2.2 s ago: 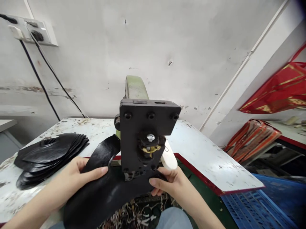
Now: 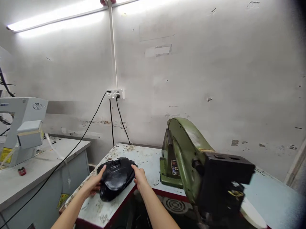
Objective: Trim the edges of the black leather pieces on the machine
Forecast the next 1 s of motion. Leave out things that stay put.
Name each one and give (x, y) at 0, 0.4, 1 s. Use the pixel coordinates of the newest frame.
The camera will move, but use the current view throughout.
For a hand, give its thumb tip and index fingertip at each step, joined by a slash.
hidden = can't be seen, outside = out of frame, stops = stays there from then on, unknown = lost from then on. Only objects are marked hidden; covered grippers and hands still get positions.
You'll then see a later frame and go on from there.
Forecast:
right hand: (132, 160)/(132, 160) (126, 159)/(126, 159) (125, 168)/(135, 160)

